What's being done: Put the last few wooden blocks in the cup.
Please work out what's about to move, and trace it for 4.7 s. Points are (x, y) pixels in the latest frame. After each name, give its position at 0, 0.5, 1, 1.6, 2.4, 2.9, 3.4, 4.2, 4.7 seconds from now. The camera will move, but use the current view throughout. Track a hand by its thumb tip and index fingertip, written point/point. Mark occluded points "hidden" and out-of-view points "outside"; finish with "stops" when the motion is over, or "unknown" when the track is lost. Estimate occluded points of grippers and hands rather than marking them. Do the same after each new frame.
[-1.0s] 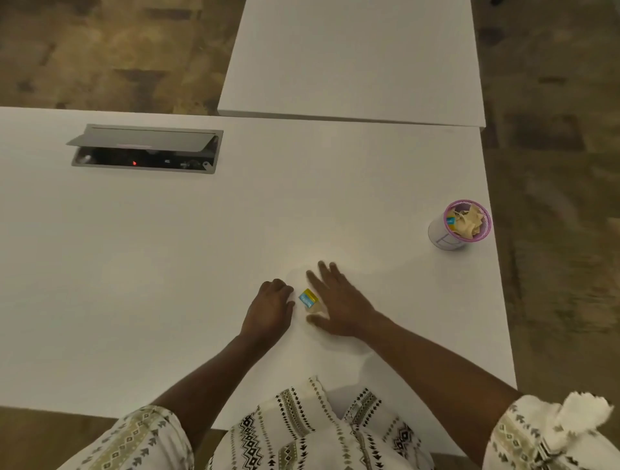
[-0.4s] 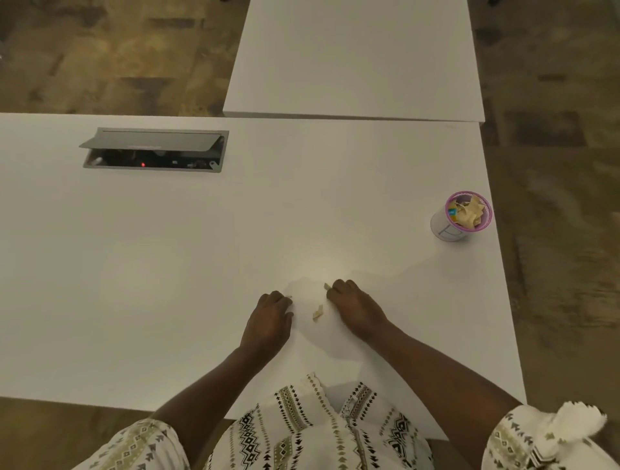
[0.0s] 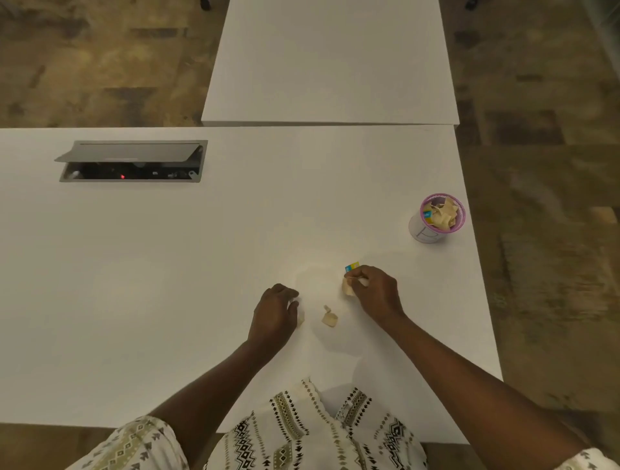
blue and yellow wooden block: (351, 275) (440, 213) stops
small plain wooden block: (329, 317) (329, 317) (329, 317) (329, 317) (329, 317) (276, 303) (310, 302) (372, 298) (430, 242)
small tan wooden block: (299, 316) (299, 316) (299, 316) (299, 316) (270, 307) hidden hidden hidden hidden
left hand: (293, 301)/(297, 293) (417, 222)/(423, 211) (435, 211)/(446, 203) (356, 258)/(368, 242) (271, 329)/(272, 320) (241, 339)/(244, 329) (235, 340)/(238, 330) (274, 304)/(276, 304) (325, 261)/(330, 267)
right hand: (354, 281)/(349, 277) (441, 215)/(441, 211) (464, 206)/(449, 200) (418, 246)/(428, 213) (330, 334)/(331, 300) (292, 329)/(279, 299) (286, 323)/(280, 327) (360, 301)/(357, 302) (421, 239)/(419, 237)

